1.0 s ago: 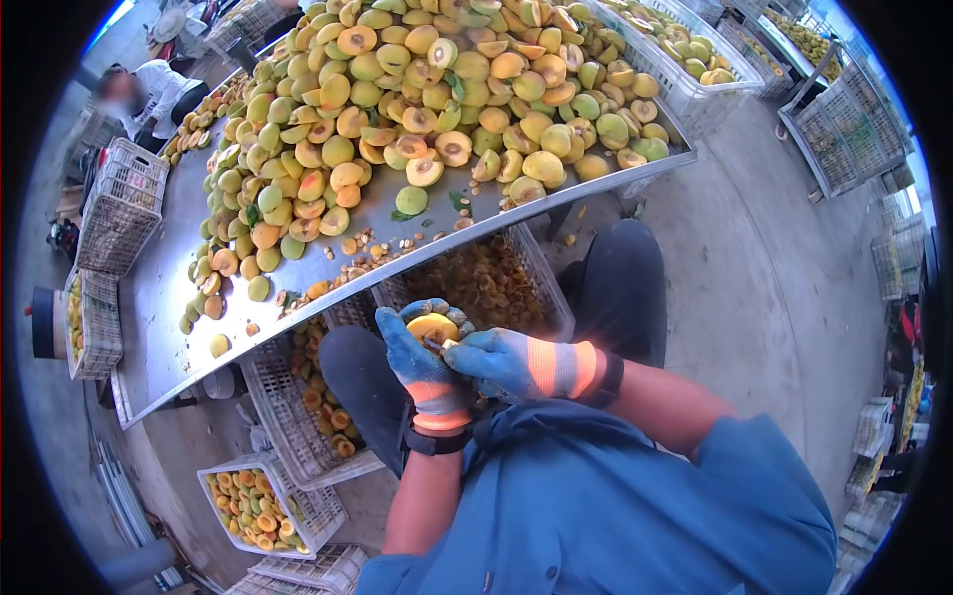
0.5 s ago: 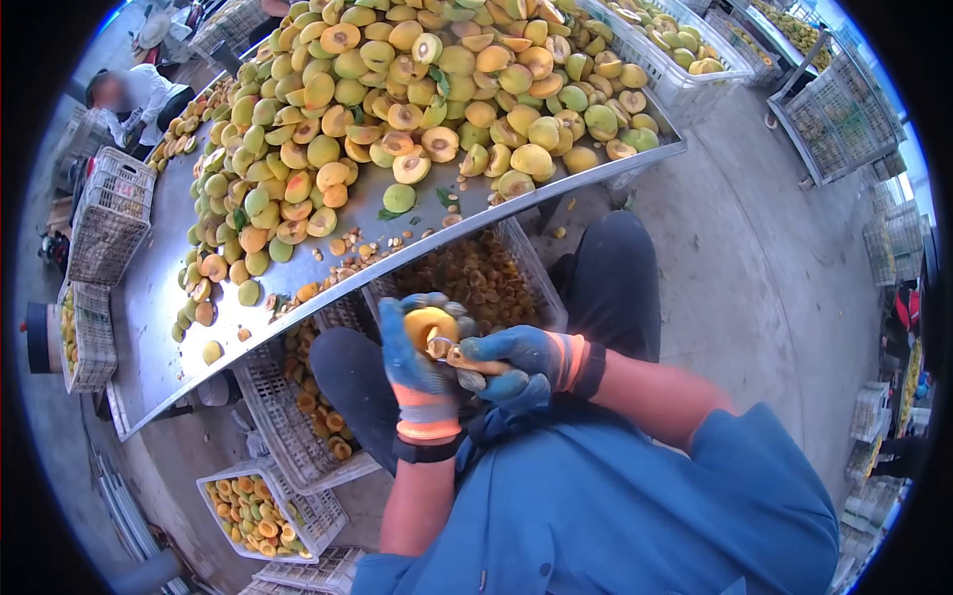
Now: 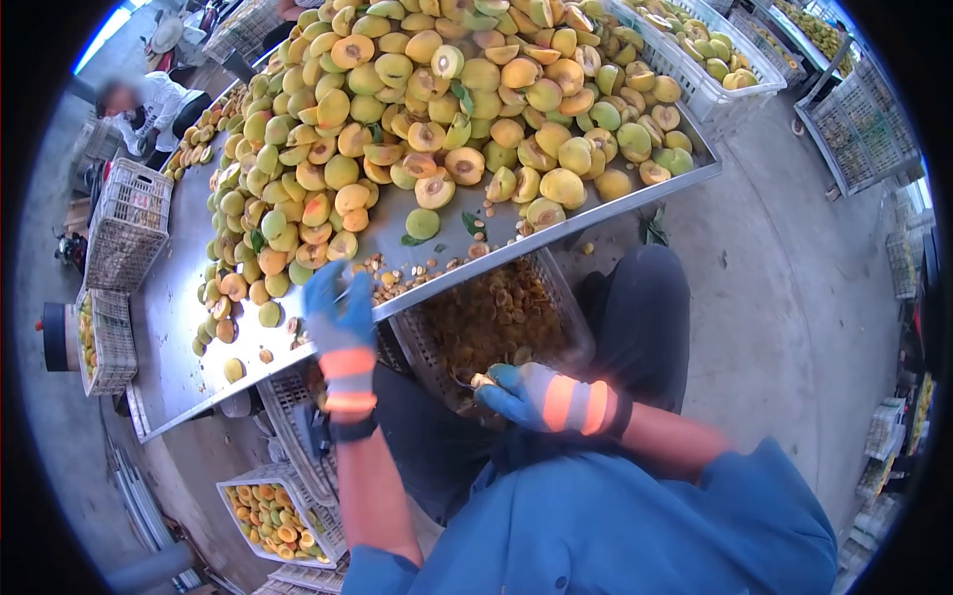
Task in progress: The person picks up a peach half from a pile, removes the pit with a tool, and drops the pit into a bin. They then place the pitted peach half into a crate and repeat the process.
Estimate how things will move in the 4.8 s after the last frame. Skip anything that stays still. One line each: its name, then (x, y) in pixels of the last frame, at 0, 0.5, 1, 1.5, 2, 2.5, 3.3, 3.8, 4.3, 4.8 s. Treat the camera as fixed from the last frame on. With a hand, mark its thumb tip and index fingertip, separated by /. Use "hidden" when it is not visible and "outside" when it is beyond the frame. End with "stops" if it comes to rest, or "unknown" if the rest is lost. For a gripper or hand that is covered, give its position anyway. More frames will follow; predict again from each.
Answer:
metal pitting tool with wooden handle: (476, 381) (486, 317) (452, 357) (458, 370) (461, 388) (463, 391) (465, 398) (474, 409) (476, 401) (492, 386)
green peach half: (421, 223) (396, 260) (434, 348) (440, 364) (439, 378) (446, 384) (451, 391) (464, 394) (417, 396) hidden
peach pit: hidden (396, 259) (435, 349) (443, 365) (446, 379) (449, 386) (454, 392) (463, 382) (473, 372) hidden
left hand: (361, 282)/(340, 266) (391, 260)/(393, 238) (427, 340)/(426, 316) (398, 342)/(448, 338) (405, 358)/(438, 353) (398, 374)/(441, 362) (408, 372)/(452, 372) (424, 362)/(465, 378) (393, 378)/(413, 375) (373, 263)/(359, 252)
right hand: (484, 395)/(495, 394) (498, 344)/(495, 344) (464, 380)/(459, 371) (466, 390)/(467, 384) (468, 405)/(459, 411) (475, 415)/(473, 413) (469, 417)/(477, 428) (472, 413)/(491, 436) (486, 416)/(498, 434) (496, 401)/(506, 395)

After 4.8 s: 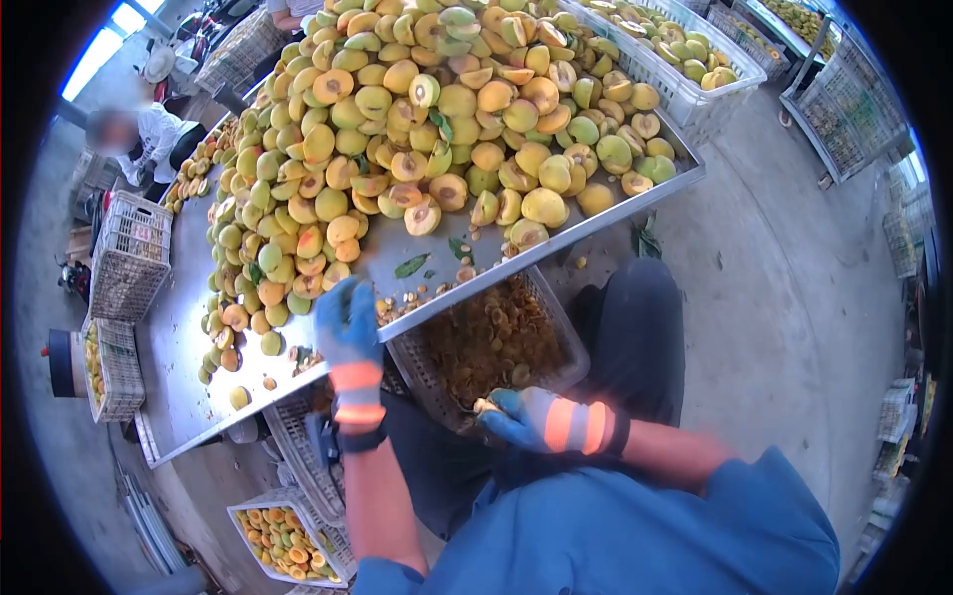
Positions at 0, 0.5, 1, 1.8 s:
metal pitting tool with wooden handle: (482, 406) (504, 332) (444, 353) (459, 414)
yellow-orange peach half: (423, 217) (445, 228) (428, 369) (434, 410)
left hand: (362, 293)/(349, 283) (440, 227)/(420, 217) (414, 371)/(422, 338) (401, 405)/(424, 379)
right hand: (487, 420)/(497, 414) (511, 352)/(514, 356) (450, 368)/(444, 345) (472, 432)/(459, 416)

